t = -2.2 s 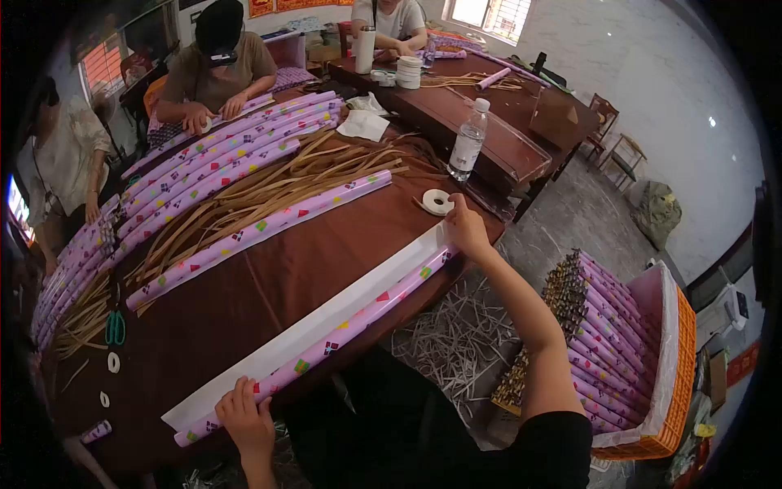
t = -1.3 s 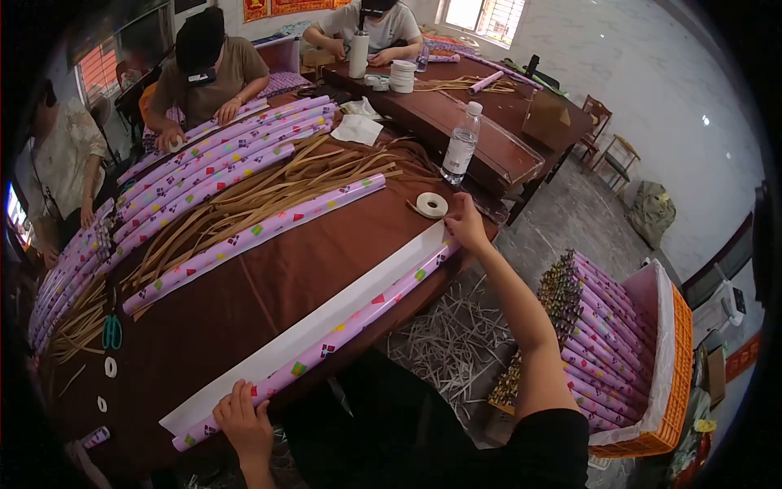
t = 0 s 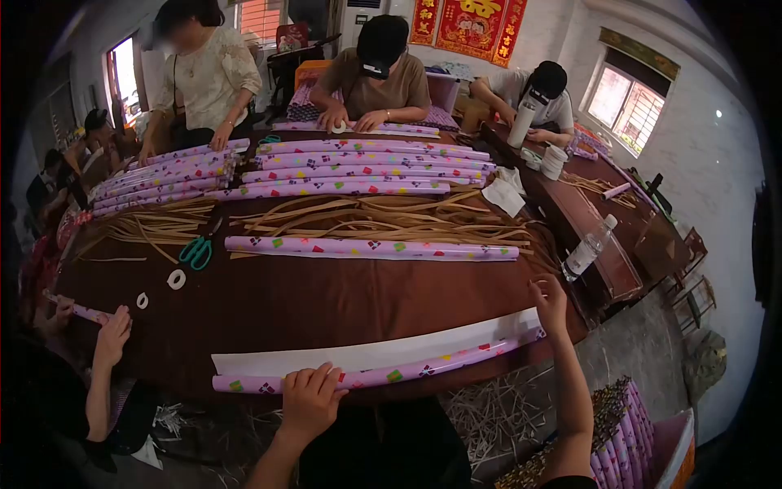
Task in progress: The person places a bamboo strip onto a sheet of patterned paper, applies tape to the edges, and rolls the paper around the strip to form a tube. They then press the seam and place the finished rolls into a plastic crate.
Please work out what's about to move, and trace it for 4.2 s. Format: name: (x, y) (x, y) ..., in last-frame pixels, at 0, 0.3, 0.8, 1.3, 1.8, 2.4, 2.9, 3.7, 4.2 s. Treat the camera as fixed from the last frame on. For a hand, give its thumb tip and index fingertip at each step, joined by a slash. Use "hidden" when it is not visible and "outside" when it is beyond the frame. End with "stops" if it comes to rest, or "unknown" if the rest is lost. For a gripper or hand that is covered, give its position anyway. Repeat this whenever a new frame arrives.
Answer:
purple patterned paper sheet: (391, 364) (388, 365) (390, 363) (396, 362) (401, 363) (414, 355) (431, 350) (437, 348) (362, 375)
bamboo strip: hidden hidden hidden (401, 208) (368, 411) (357, 409) (334, 377) (375, 350) (322, 356)
left hand: (345, 392)/(338, 373) (344, 392)/(337, 373) (344, 392)/(338, 373) (343, 391)/(337, 370) (340, 390)/(348, 364) (335, 391)/(348, 371) (338, 393)/(352, 371) (347, 394)/(336, 369) (303, 382)/(298, 369)
right hand: (534, 286)/(537, 278) (437, 250)/(443, 249) (406, 221)/(411, 218) (407, 206)/(418, 204) (376, 416)/(372, 406) (331, 375)/(337, 368) (310, 305)/(305, 277) (298, 324)/(294, 332) (294, 354)/(296, 358)

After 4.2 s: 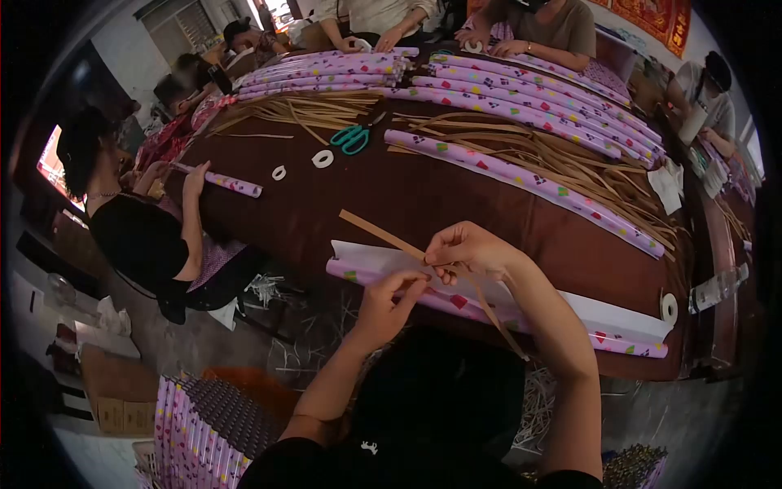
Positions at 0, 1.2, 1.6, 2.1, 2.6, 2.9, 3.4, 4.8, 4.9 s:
purple patterned paper sheet: (499, 306) (499, 306) (499, 306) (499, 306) (499, 306) (499, 306) (499, 306) (468, 301) (460, 299)
bamboo strip: (457, 270) (441, 275) (452, 270) (453, 264) (453, 265) (456, 267) (455, 268) (441, 264) (438, 260)
left hand: (424, 290)/(425, 276) (343, 259)/(343, 248) (337, 249)/(335, 240) (341, 242)/(332, 230) (343, 240)/(332, 230) (344, 237)/(331, 229) (344, 238)/(332, 229) (413, 279)/(410, 264) (414, 279)/(411, 260)
right hand: (429, 258)/(430, 262) (427, 283)/(421, 268) (418, 273)/(411, 267) (422, 266)/(415, 258) (421, 265)/(417, 257) (422, 266)/(418, 261) (421, 264)/(418, 261) stops

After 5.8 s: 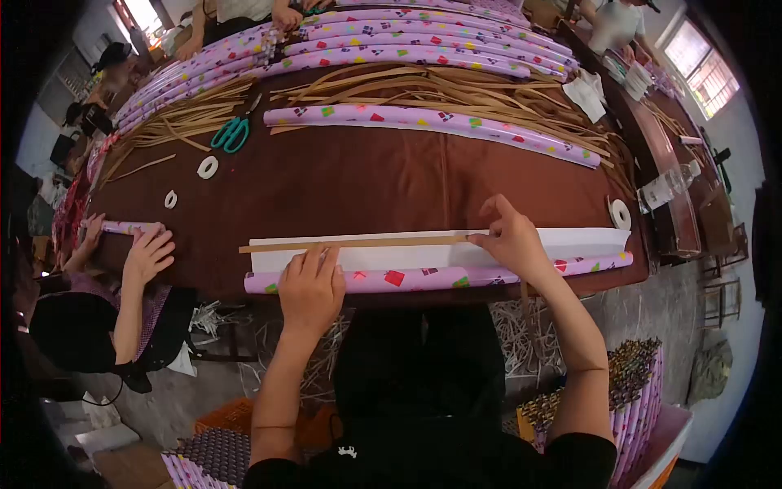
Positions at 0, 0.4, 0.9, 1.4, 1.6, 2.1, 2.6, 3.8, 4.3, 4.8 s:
purple patterned paper sheet: (440, 265) (448, 264) (453, 265) (466, 263) (469, 264) (476, 263) (478, 263) (474, 268) (407, 273) (401, 260)
bamboo strip: (440, 240) (447, 238) (449, 239) (463, 238) (465, 237) (480, 241) (490, 241) (472, 242) (387, 248) (387, 248)
left hand: (337, 270)/(334, 249) (337, 269)/(334, 250) (346, 274)/(344, 251) (452, 272)/(437, 245) (449, 269)/(433, 244) (414, 271)/(404, 246) (405, 272)/(398, 246) (410, 275)/(399, 249) (418, 300)/(399, 274) (413, 292)/(405, 272)
right hand: (474, 241)/(488, 216) (473, 235)/(487, 214) (469, 242)/(486, 216) (471, 239)/(488, 215) (482, 237)/(497, 218) (616, 256)/(616, 261) (604, 243)/(606, 245) (629, 238)/(641, 231) (467, 305)/(469, 274) (472, 275)/(474, 235)

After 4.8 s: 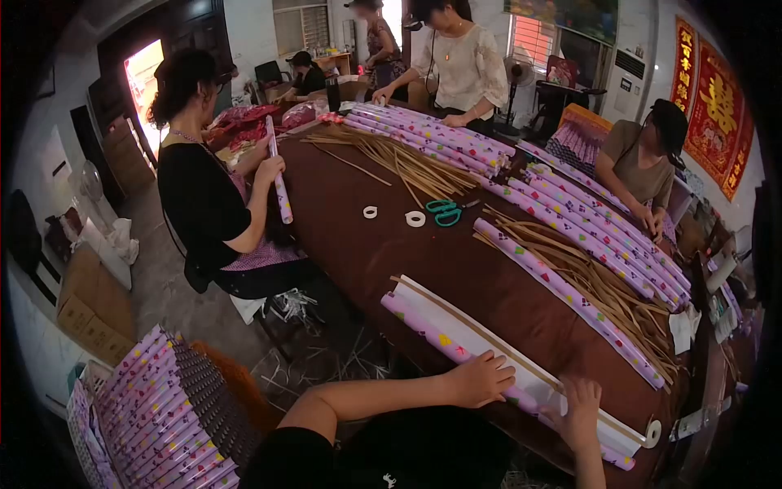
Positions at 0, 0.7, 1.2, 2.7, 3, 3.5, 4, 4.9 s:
purple patterned paper sheet: (508, 375) (497, 381) (499, 387) (556, 412) (553, 412) (554, 415) (558, 417) (550, 408)
left hand: (499, 400)/(506, 383) (498, 400)/(510, 385) (514, 399)/(536, 387) (501, 381)/(531, 374) (499, 380)/(536, 380) (492, 381)/(532, 380) (496, 380)/(533, 378) (504, 380)/(533, 376)
right hand: (542, 411)/(561, 385) (550, 420)/(558, 408) (548, 431)/(541, 411) (542, 418)/(553, 394) (546, 430)/(559, 403) (616, 450)/(599, 456) (610, 466)/(603, 459) (631, 464)/(626, 468)

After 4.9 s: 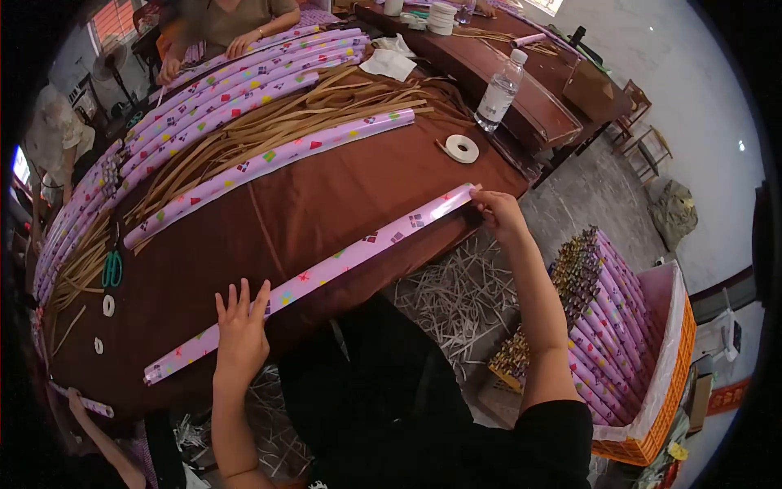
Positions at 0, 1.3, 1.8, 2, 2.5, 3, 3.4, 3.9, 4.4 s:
purple patterned paper sheet: (315, 276) (292, 288) (291, 287) (293, 286) (302, 279) (314, 272) (306, 276) (288, 289) (271, 299)
left hand: (252, 318)/(264, 283) (270, 308)/(265, 280) (267, 304)/(264, 277) (269, 303)/(265, 276) (270, 303)/(266, 275) (267, 300)/(263, 273) (265, 301)/(264, 274) (361, 238)/(333, 214) (311, 265)/(275, 247)
right hand: (475, 192)/(476, 199) (334, 288)/(312, 272) (327, 295)/(300, 274) (330, 307)/(301, 282) (295, 328)/(275, 276) (437, 220)/(451, 182) (412, 200)/(428, 163) (387, 209)/(396, 192) (395, 209)/(399, 190)

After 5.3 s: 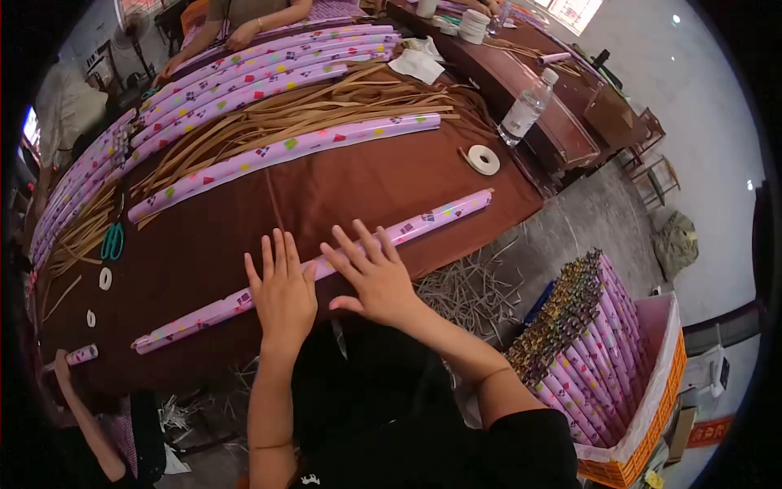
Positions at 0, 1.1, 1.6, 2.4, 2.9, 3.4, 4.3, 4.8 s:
purple patterned paper sheet: (320, 268) (292, 280) (282, 302) (291, 316) (308, 309) (310, 309) (346, 287) (352, 281)
left hand: (310, 267)/(285, 234) (310, 274)/(278, 243) (176, 365)/(157, 357) (199, 359)/(161, 348) (211, 356)/(182, 343) stops
right hand: (329, 305)/(326, 244) (367, 240)/(369, 208) (425, 224)/(421, 198) (221, 355)/(207, 348) (229, 352)/(223, 344) (232, 370)/(223, 346) (236, 378)/(211, 348) (271, 362)/(250, 324)

